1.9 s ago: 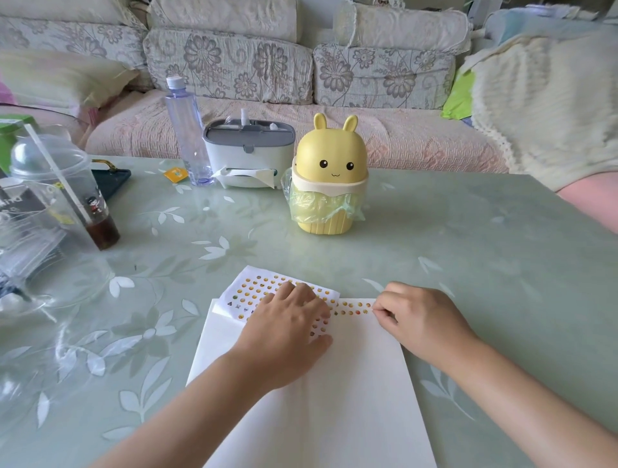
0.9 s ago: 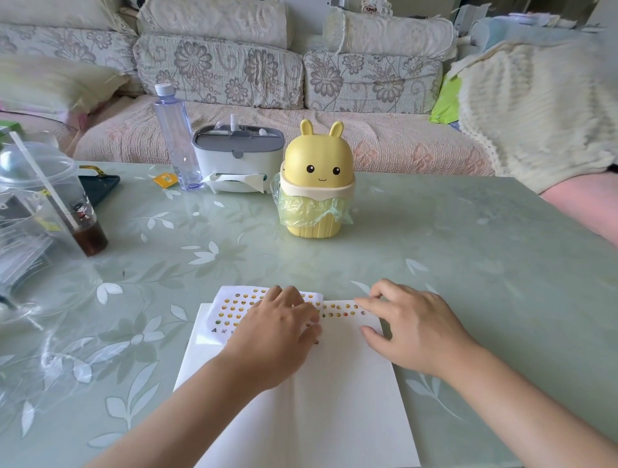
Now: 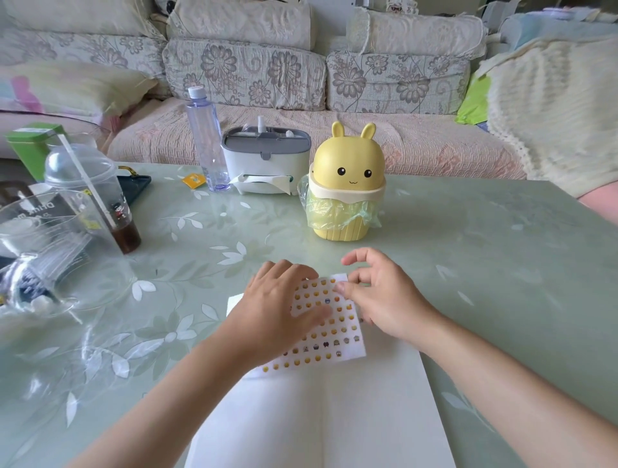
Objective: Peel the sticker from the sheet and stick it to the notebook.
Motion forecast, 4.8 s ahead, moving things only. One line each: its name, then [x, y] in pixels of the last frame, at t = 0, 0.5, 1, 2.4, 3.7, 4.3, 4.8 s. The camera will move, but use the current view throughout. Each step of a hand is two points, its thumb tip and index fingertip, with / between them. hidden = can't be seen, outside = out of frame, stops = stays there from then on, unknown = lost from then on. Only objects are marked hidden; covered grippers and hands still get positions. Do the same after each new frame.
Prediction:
emoji sticker sheet: [309, 326] [307, 345] [298, 344] [279, 373] [253, 392] [247, 377] [264, 368]
small emoji sticker: hidden [316, 269] [313, 271] [329, 278] [325, 332] hidden hidden
left hand: [330, 305]/[319, 277] [314, 286]/[320, 286] [314, 283]/[321, 278] [302, 300]/[308, 301] [304, 340]/[297, 305] [273, 321]/[262, 304] [272, 286]/[281, 296]
right hand: [337, 282]/[342, 265] [325, 271]/[321, 263] [318, 274]/[314, 273] [333, 275]/[333, 285] [340, 340]/[341, 347] [276, 320]/[284, 319] [288, 292]/[284, 284]

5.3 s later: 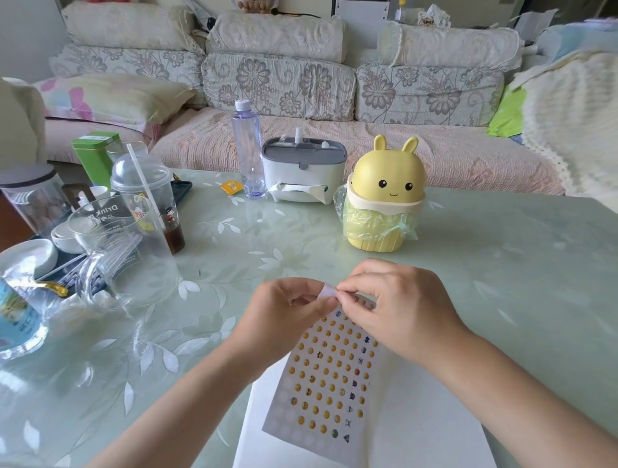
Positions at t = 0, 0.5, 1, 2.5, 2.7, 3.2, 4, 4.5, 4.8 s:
emoji sticker sheet: [325, 374] [328, 372] [335, 371] [334, 282] [333, 283] [334, 279] [331, 278] [328, 273] [328, 296]
small emoji sticker: [337, 291] [345, 287] [344, 287] hidden hidden hidden [347, 274] [351, 270] [370, 293]
left hand: [336, 298]/[343, 299] [338, 290]/[349, 294] [342, 293]/[350, 294] [341, 281]/[344, 285] [344, 284]/[347, 287] [337, 276]/[345, 284] [338, 282]/[344, 289] [333, 283]/[338, 293] [292, 298]/[290, 313]
right hand: [340, 292]/[339, 298] [351, 284]/[350, 295] [352, 286]/[357, 301] [348, 273]/[346, 288] [350, 281]/[349, 292] [353, 271]/[343, 277] [350, 276]/[346, 286] [353, 271]/[351, 282] [371, 298]/[371, 305]

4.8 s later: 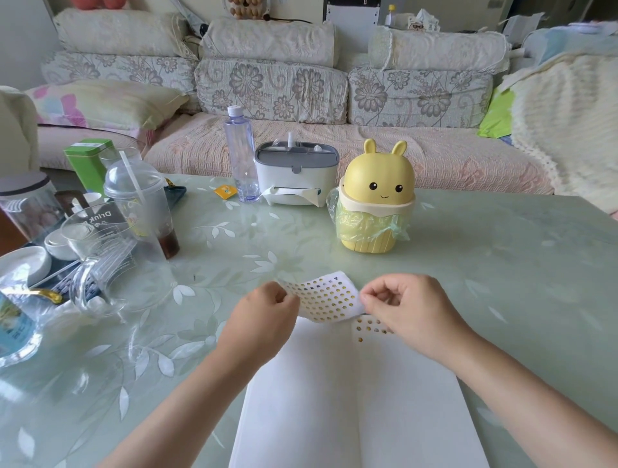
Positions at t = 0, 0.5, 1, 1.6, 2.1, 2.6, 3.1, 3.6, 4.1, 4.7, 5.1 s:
emoji sticker sheet: [321, 297] [327, 301] [323, 302] [332, 307] [327, 301] [330, 287] [334, 264] [327, 271] [326, 273] [345, 297] [346, 330]
small emoji sticker: [361, 293] [370, 337] stops
left hand: [285, 300]/[283, 315] [322, 318]/[326, 300] [326, 323]/[332, 305] [329, 326]/[333, 317] [352, 325]/[351, 344] [337, 311]/[344, 320] [332, 293]/[342, 301] [332, 291]/[344, 301] [332, 290]/[340, 304] [314, 300]/[323, 308] [322, 323]/[337, 321]
right hand: [363, 298]/[363, 305] [381, 337]/[383, 343] [382, 353]/[361, 339] [372, 348]/[369, 322] [366, 319]/[366, 320] [351, 325]/[346, 317] [347, 295]/[345, 298] [352, 290]/[355, 302] [346, 291]/[344, 298] [346, 291]/[341, 301] [332, 323]/[335, 331]

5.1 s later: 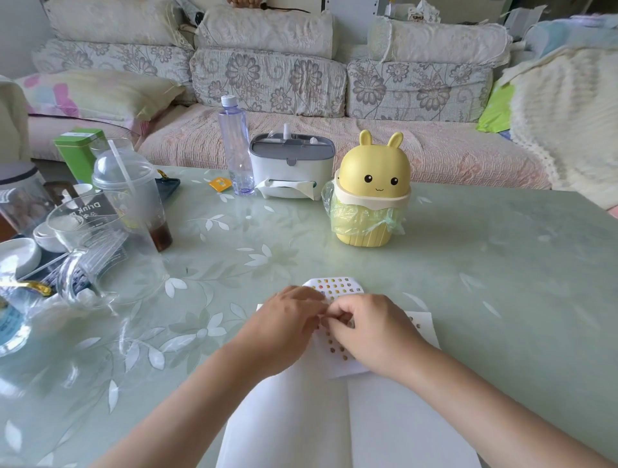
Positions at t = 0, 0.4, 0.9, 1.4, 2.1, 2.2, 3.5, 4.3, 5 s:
emoji sticker sheet: [338, 323] [315, 312] [313, 306] [325, 308] [341, 312] [340, 313] [341, 294] [338, 296] [329, 297]
small emoji sticker: hidden [357, 306] [370, 333] hidden hidden hidden hidden hidden hidden
left hand: [314, 316]/[330, 314] [314, 306]/[306, 295] [315, 328]/[320, 298] [323, 330]/[328, 298] [340, 324]/[332, 296] [336, 327]/[314, 311] [341, 309]/[353, 317] [342, 302]/[352, 314] [334, 297]/[339, 309]
right hand: [324, 316]/[327, 324] [359, 305]/[362, 314] [382, 332]/[386, 341] [378, 352]/[365, 334] [350, 360]/[341, 321] [340, 365]/[331, 316] [355, 301]/[357, 313] [354, 302]/[350, 307] [348, 293]/[353, 309]

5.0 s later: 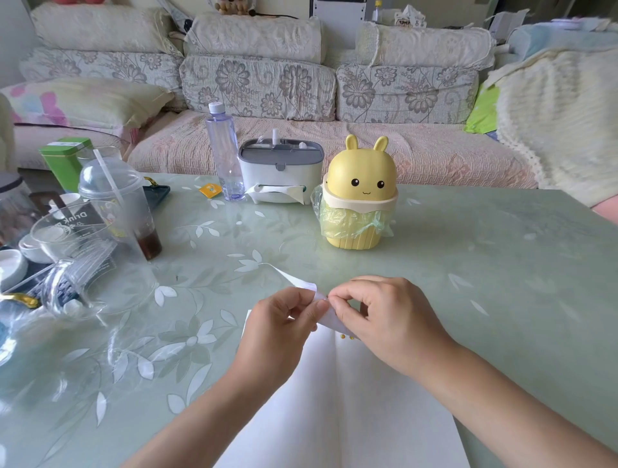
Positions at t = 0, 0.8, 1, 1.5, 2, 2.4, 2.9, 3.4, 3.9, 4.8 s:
emoji sticker sheet: [317, 301] [319, 294] [322, 296] [321, 294] [325, 307] [317, 302] [315, 307] [325, 306] [325, 306] [330, 310]
small emoji sticker: hidden hidden hidden hidden hidden [310, 315] [373, 312] [369, 332] [369, 337] hidden
left hand: [321, 301]/[327, 312] [329, 298]/[335, 309] [330, 302]/[338, 311] [331, 299]/[336, 312] [323, 307]/[320, 303] [302, 342]/[313, 306] [322, 332]/[326, 308] [334, 338]/[336, 313] [333, 337]/[337, 311] [333, 335]/[337, 306]
right hand: [334, 296]/[341, 312] [342, 294]/[343, 311] [341, 300]/[341, 317] [347, 293]/[345, 308] [335, 303]/[337, 315] [311, 320]/[312, 330] [376, 315]/[376, 323] [381, 328]/[383, 337] [381, 348]/[370, 341] [384, 359]/[374, 344]

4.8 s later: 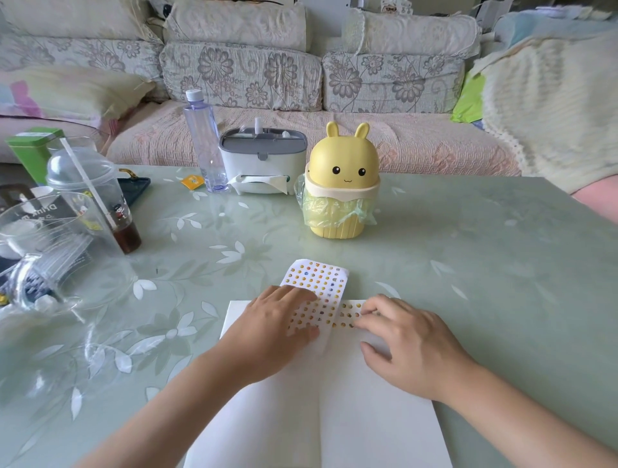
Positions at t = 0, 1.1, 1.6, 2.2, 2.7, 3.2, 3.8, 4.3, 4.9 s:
emoji sticker sheet: [312, 299] [302, 292] [295, 281] [300, 293] [292, 290] [287, 296] [297, 297] [287, 301] [284, 300]
small emoji sticker: hidden hidden hidden hidden hidden hidden hidden [312, 335] [335, 315]
left hand: [315, 324]/[318, 294] [294, 325]/[292, 327] [298, 308]/[302, 321] [301, 305]/[307, 319] [284, 290]/[280, 262] [292, 319]/[309, 310] [298, 322]/[315, 309] [300, 314]/[310, 302] [300, 313]/[299, 303]
right hand: [365, 345]/[356, 331] [322, 315]/[310, 314] [301, 306]/[305, 308] [319, 297]/[321, 308] [308, 307]/[308, 315] [305, 331]/[305, 337] [338, 336]/[336, 344] [328, 350]/[331, 350] [342, 318]/[343, 330]

